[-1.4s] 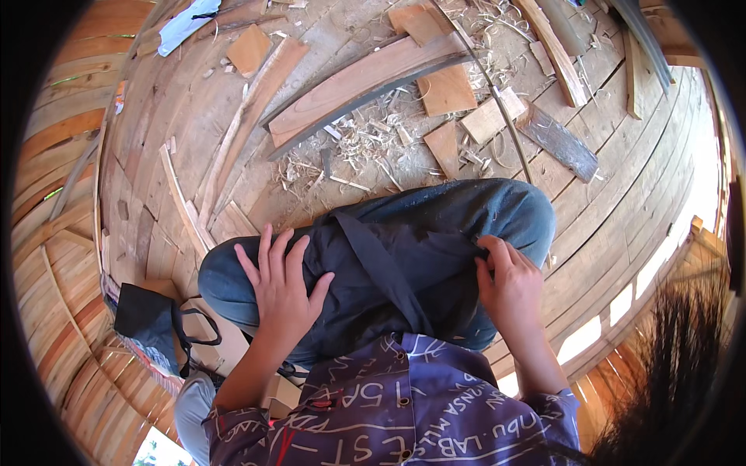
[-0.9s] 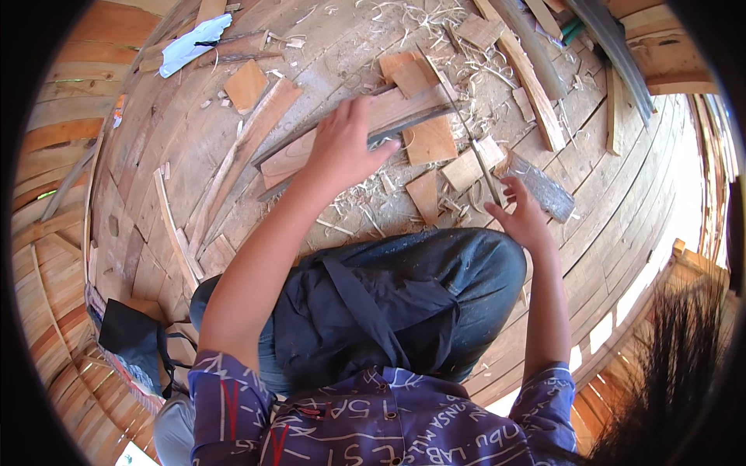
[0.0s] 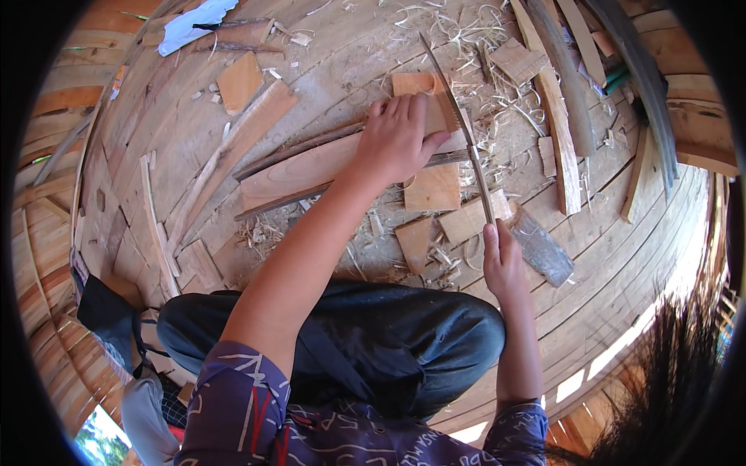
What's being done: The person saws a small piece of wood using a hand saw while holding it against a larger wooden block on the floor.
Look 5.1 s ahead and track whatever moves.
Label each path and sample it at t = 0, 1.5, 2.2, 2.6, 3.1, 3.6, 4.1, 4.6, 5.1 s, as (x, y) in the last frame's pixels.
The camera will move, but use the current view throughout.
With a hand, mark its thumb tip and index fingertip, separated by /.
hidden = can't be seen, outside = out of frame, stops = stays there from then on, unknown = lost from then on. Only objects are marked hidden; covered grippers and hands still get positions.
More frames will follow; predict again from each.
hand saw with long wooden handle: (473, 153) (473, 136) (481, 139) (497, 179) (479, 142) (511, 227) (496, 174) (477, 133) (477, 142)
right hand: (490, 227)/(493, 232) (489, 223)/(493, 230) (501, 224)/(501, 240) (520, 271)/(519, 271) (507, 227)/(505, 242) (523, 308)/(519, 311) (515, 261)/(513, 264) (501, 218)/(500, 233) (498, 227)/(495, 241)

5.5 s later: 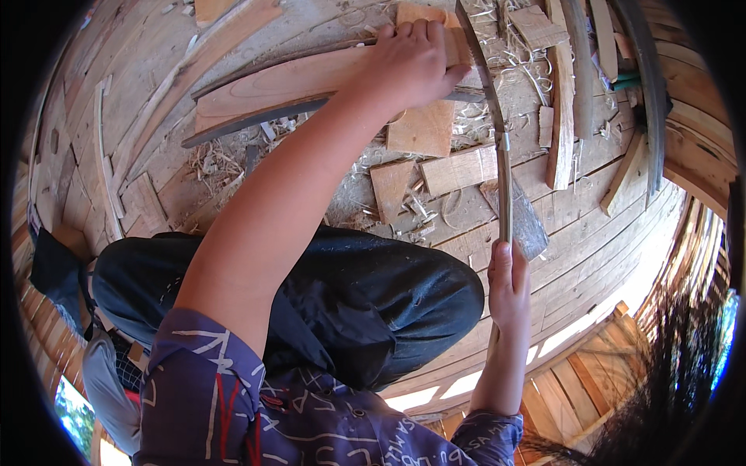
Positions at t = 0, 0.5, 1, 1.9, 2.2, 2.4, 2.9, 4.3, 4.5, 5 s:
hand saw with long wooden handle: (502, 140) (503, 130) (493, 85) (499, 105) (516, 176) (498, 97) (495, 88) (501, 95) (495, 83) (506, 109)
small thin rectangular piece of wood: (453, 48) (454, 47) (456, 51) (459, 57) (459, 53) (464, 62) (460, 57) (463, 63) (460, 58) (459, 54)
left hand: (462, 68)/(432, 32) (460, 67)/(430, 36) (462, 69)/(433, 36) (464, 77)/(439, 38) (460, 72)/(436, 38) (467, 81)/(443, 44) (463, 78)/(438, 42) (465, 81)/(448, 45) (463, 70)/(444, 39) (460, 66)/(441, 35)
right hand: (501, 241)/(492, 251) (505, 230)/(495, 248) (503, 186)/(493, 208) (509, 203)/(495, 226) (515, 270)/(496, 292) (509, 201)/(495, 226) (505, 187)/(494, 215) (510, 212)/(492, 237) (514, 196)/(499, 223) (517, 221)/(505, 251)

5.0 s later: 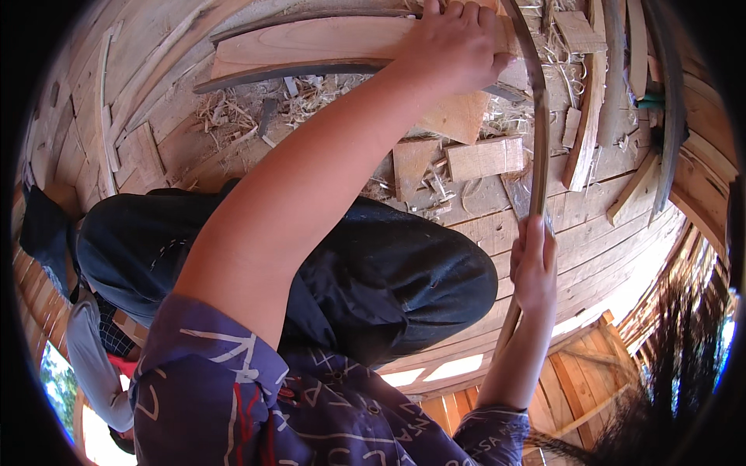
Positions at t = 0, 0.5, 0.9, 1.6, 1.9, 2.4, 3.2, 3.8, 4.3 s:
hand saw with long wooden handle: (541, 100) (542, 114) (534, 63) (531, 45) (532, 44) (557, 105) (499, 257) (481, 310) (639, 398)
small thin rectangular piece of wood: (502, 37) (504, 46) (504, 38) (505, 46) (508, 50) (516, 95) (277, 266) (255, 277) (333, 219)
left hand: (502, 49)/(486, 15) (505, 55)/(493, 18) (503, 54)/(487, 10) (504, 66)/(487, 21) (505, 74)/(491, 25) (498, 126)/(507, 50) (231, 237)/(212, 292) (244, 253)/(200, 285) (284, 208)/(267, 212)
right hand: (538, 212)/(520, 240) (538, 231)/(514, 250) (537, 175)/(518, 203) (540, 148)/(523, 181) (533, 155)/(513, 186) (526, 243)/(493, 272) (424, 385)/(396, 363) (404, 434)/(410, 399) (471, 430)/(459, 396)

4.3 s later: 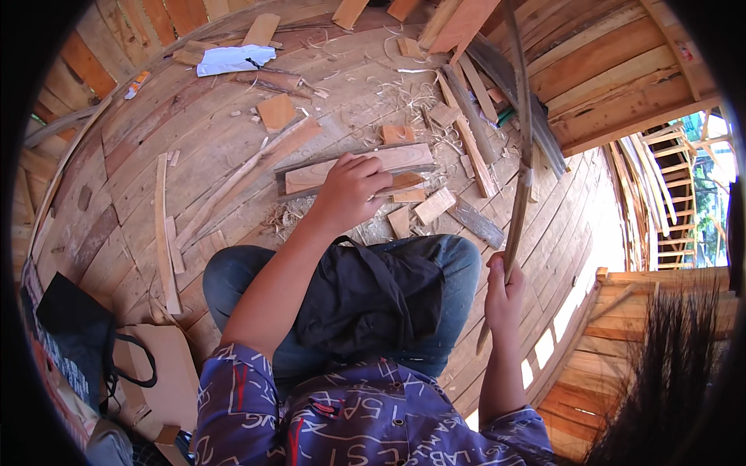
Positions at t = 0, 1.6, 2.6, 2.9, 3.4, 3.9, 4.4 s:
hand saw with long wooden handle: (526, 175) (436, 196) (434, 199) (436, 207) (423, 191) (424, 153) (430, 143)
small thin rectangular piece of wood: (402, 182) (400, 184) (404, 184) (406, 189) (393, 183) (398, 155) (404, 139)
left hand: (383, 194)/(386, 184) (395, 194)/(386, 184) (389, 196)/(388, 189) (389, 206)/(390, 199) (389, 192)/(385, 182) (357, 207)/(351, 173) (356, 211)/(347, 180)
right hand: (500, 255)/(488, 265) (449, 274)/(456, 265) (454, 279)/(464, 272) (461, 284)/(473, 280) (450, 266)/(461, 265) (449, 207)/(458, 205) (452, 198)/(461, 195)

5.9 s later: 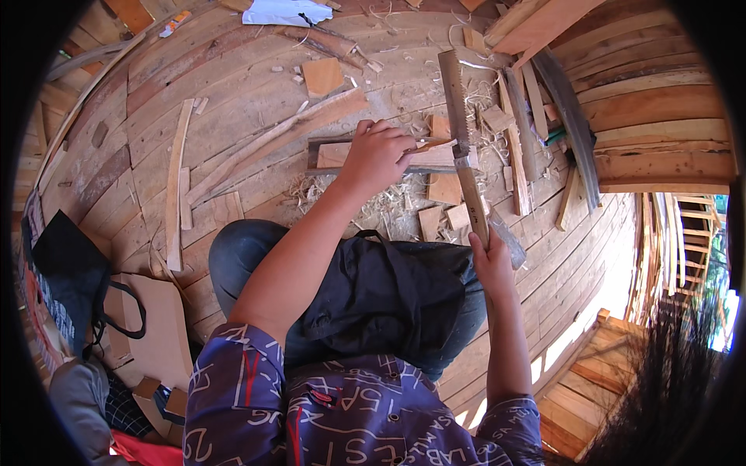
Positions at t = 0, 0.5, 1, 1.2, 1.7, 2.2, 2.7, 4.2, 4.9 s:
hand saw with long wooden handle: (462, 162) (469, 166) (472, 156) (474, 166) (463, 166) (474, 173) (466, 164) (468, 181) (482, 173)
small thin rectangular piece of wood: (431, 144) (447, 159) (451, 156) (453, 157) (436, 150) (443, 154) (439, 155) (440, 162) (457, 164)
left hand: (409, 157)/(408, 148) (363, 192)/(361, 160) (361, 195)/(359, 167) (361, 196)/(358, 168) (416, 165)/(425, 146) (413, 163)/(433, 149) (366, 188)/(365, 149) (414, 174)/(428, 158) (368, 192)/(365, 149)
right hand: (472, 234)/(478, 231) (481, 222)/(490, 227) (482, 221)/(491, 226) (479, 221)/(488, 227) (469, 237)/(470, 246) (480, 245)/(483, 257) (479, 216)/(486, 223) (468, 252)/(469, 256) (497, 216)/(501, 221)

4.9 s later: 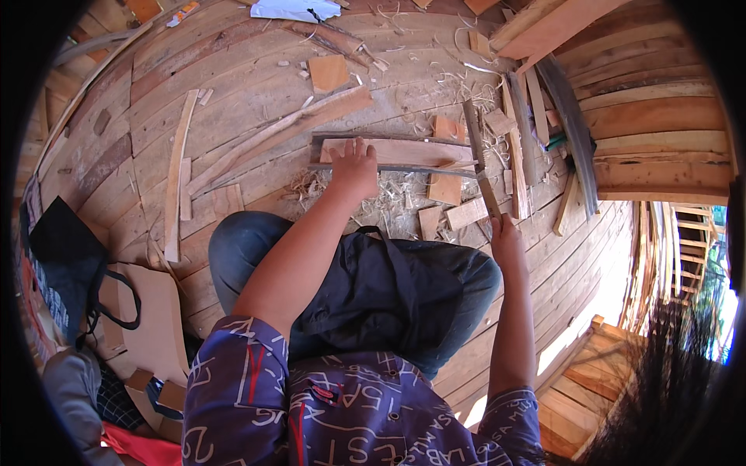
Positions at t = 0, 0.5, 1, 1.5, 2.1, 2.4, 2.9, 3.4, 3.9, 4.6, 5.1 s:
hand saw with long wooden handle: (481, 175) (494, 160) (478, 170) (476, 191) (459, 166) (456, 168) (477, 245) (472, 220) (462, 211) (462, 216) (483, 189)
small thin rectangular piece of wood: (457, 164) (470, 150) (452, 152) (449, 169) (431, 141) (428, 142) (451, 222) (453, 201) (442, 192) (439, 181) (452, 155)
left hand: (368, 190)/(366, 147) (360, 191)/(363, 154) (406, 184)/(403, 135) (433, 183)/(443, 161) (438, 154)/(423, 153) (435, 153)/(427, 146) (432, 232)/(441, 230) (437, 214)/(445, 197) (423, 193)/(440, 187) (423, 187)/(434, 177) (425, 166)/(420, 160)
right hand: (495, 218)/(499, 222) (500, 211)/(504, 217) (483, 224)/(486, 233) (473, 253)/(475, 261) (448, 242)/(455, 253) (445, 245)/(451, 250) (503, 305)/(508, 307) (475, 291)/(486, 296) (456, 285)/(466, 291) (462, 284)/(469, 289) (485, 252)/(491, 257)

